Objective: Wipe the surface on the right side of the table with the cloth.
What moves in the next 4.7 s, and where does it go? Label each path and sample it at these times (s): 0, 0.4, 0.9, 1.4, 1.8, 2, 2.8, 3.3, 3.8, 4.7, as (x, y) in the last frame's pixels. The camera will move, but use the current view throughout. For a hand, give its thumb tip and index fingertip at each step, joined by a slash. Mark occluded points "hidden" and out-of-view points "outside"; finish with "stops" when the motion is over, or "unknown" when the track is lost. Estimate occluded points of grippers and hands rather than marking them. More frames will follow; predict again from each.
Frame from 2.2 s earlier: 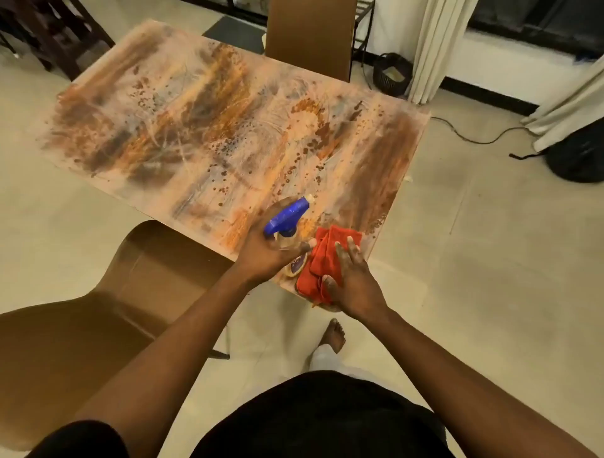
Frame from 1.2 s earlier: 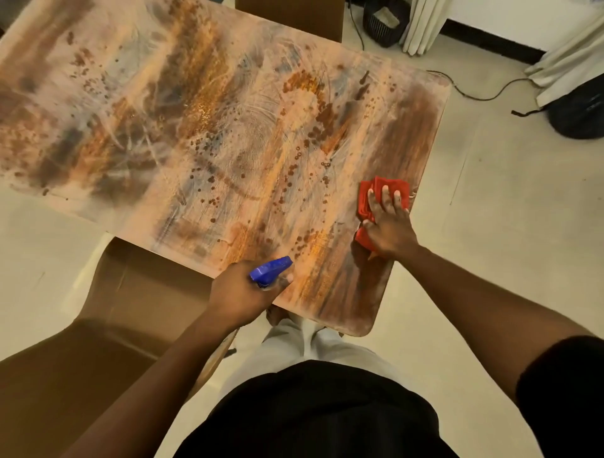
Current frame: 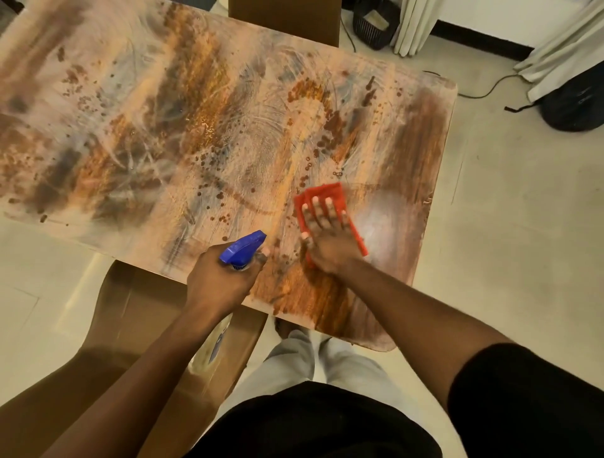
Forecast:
spray bottle with blue nozzle: (226, 297) (233, 303) (256, 332) (248, 309) (254, 256) (266, 233) (269, 183) (281, 172) (271, 131) (276, 125)
red cloth: (328, 220) (353, 317) (411, 230) (319, 291) (340, 211) (399, 169) (329, 227) (434, 110) (308, 123) (435, 89)
left hand: (261, 251)/(251, 263) (270, 253)/(258, 268) (293, 305)/(269, 323) (291, 268)/(273, 285) (292, 208)/(279, 227) (300, 184)/(288, 203) (300, 136)/(297, 144) (309, 125)/(301, 138) (297, 78)/(291, 77) (298, 81)/(299, 75)
right hand: (304, 233)/(312, 202) (341, 343)/(336, 310) (394, 235)/(405, 210) (298, 316)/(293, 285) (324, 226)/(324, 197) (384, 176)/(393, 151) (320, 250)/(310, 221) (415, 114)/(425, 95) (287, 143)/(284, 122) (415, 85)/(429, 69)

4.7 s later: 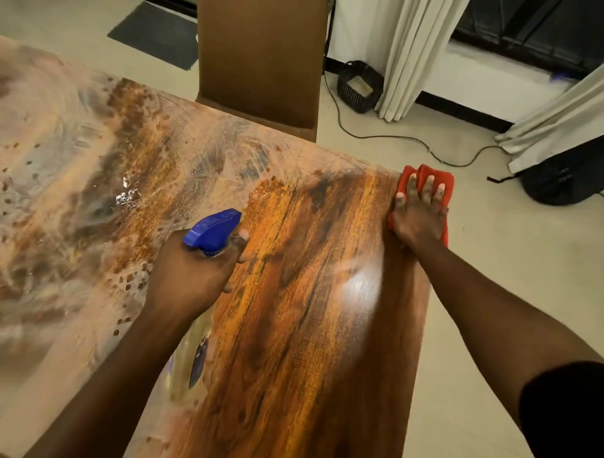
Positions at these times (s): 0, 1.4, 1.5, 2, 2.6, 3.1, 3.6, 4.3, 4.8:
spray bottle with blue nozzle: (200, 302) outside outside outside outside outside outside outside outside
red cloth: (422, 202) (396, 239) (376, 238) (187, 426) (308, 306) (90, 352) outside (126, 362) (234, 456)
left hand: (242, 229)/(240, 229) (150, 368)/(154, 380) (126, 398)/(137, 415) outside outside outside outside outside outside
right hand: (399, 196)/(414, 178) (370, 233)/(381, 209) (350, 236)/(361, 210) outside/(147, 429) (289, 324)/(295, 285) (55, 395)/(62, 346) outside (92, 391)/(102, 343) outside/(218, 434)

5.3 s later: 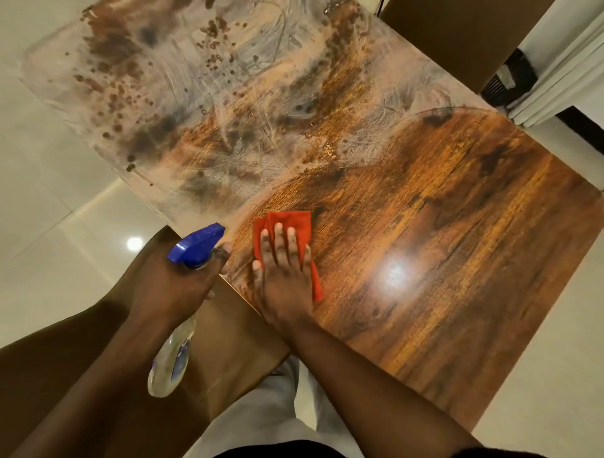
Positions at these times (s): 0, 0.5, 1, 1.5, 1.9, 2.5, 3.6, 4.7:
spray bottle with blue nozzle: (182, 309) (176, 278) (167, 254) (149, 271) (158, 276) (202, 238) (322, 136) (301, 121)
red cloth: (286, 253) (335, 170) (370, 153) (223, 228) (324, 279) (349, 159) (526, 171) (435, 167)
left hand: (226, 243)/(218, 257) (209, 209)/(207, 227) (198, 185)/(196, 186) (181, 200)/(180, 215) (192, 204)/(191, 212) (242, 170)/(241, 165) (376, 78)/(356, 90) (353, 67)/(346, 59)
right hand: (258, 262)/(270, 230) (323, 180)/(330, 149) (343, 150)/(361, 126) (202, 260)/(190, 232) (316, 307)/(307, 275) (325, 159)/(336, 134) (507, 156)/(525, 150) (423, 181)/(430, 156)

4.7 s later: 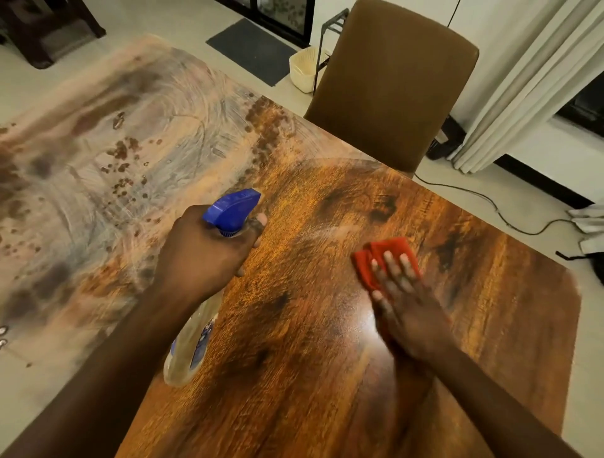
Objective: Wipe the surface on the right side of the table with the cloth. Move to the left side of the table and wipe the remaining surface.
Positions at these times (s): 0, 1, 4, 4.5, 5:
spray bottle with blue nozzle: (206, 286) (182, 299) hidden hidden hidden
red cloth: (390, 275) (248, 349) hidden hidden hidden
left hand: (263, 211)/(256, 200) (235, 219)/(232, 211) unknown
right hand: (380, 295)/(382, 261) (240, 391)/(220, 355) unknown

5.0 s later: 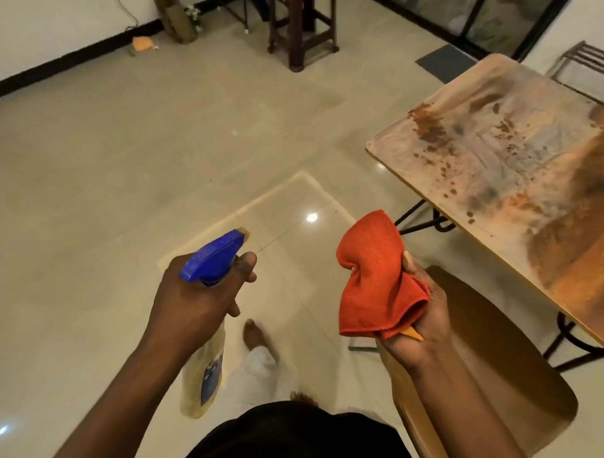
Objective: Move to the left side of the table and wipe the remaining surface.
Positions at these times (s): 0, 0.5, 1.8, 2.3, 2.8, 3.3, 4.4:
spray bottle with blue nozzle: (208, 323) (304, 139) (431, 94) (441, 104) (450, 97) (456, 91) (453, 70)
red cloth: (379, 279) (447, 227) (427, 173) outside (467, 180) (543, 224) (486, 183)
left hand: (249, 250)/(251, 256) (359, 115)/(349, 132) (476, 103)/(450, 116) (487, 117)/(458, 127) (494, 108)/(469, 119) (494, 87)/(481, 99) (496, 71)/(475, 84)
right hand: (401, 259)/(381, 253) (473, 217)/(460, 210) (402, 171)/(411, 159) (590, 293)/outside (446, 172)/(461, 166) (528, 222)/(546, 214) (468, 186)/(481, 175)

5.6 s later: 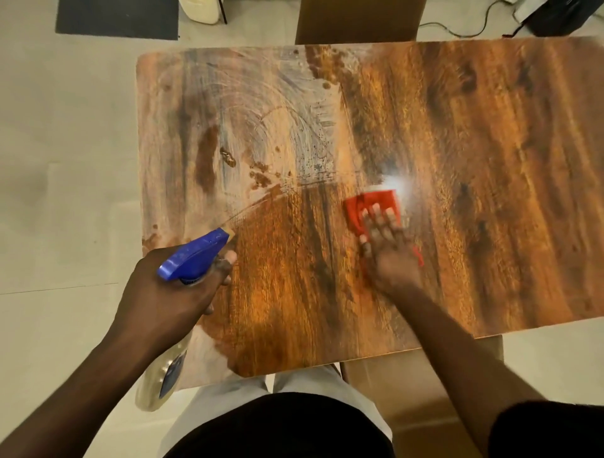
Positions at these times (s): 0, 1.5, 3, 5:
spray bottle with blue nozzle: (176, 321) (198, 215) (207, 181) hidden
red cloth: (379, 225) (416, 136) (466, 104) (188, 176)
left hand: (224, 254)/(224, 270) (226, 152)/(228, 169) (232, 119)/(234, 146) unknown
right hand: (367, 238)/(371, 210) (396, 132)/(408, 113) (440, 99)/(461, 90) (183, 203)/(164, 179)

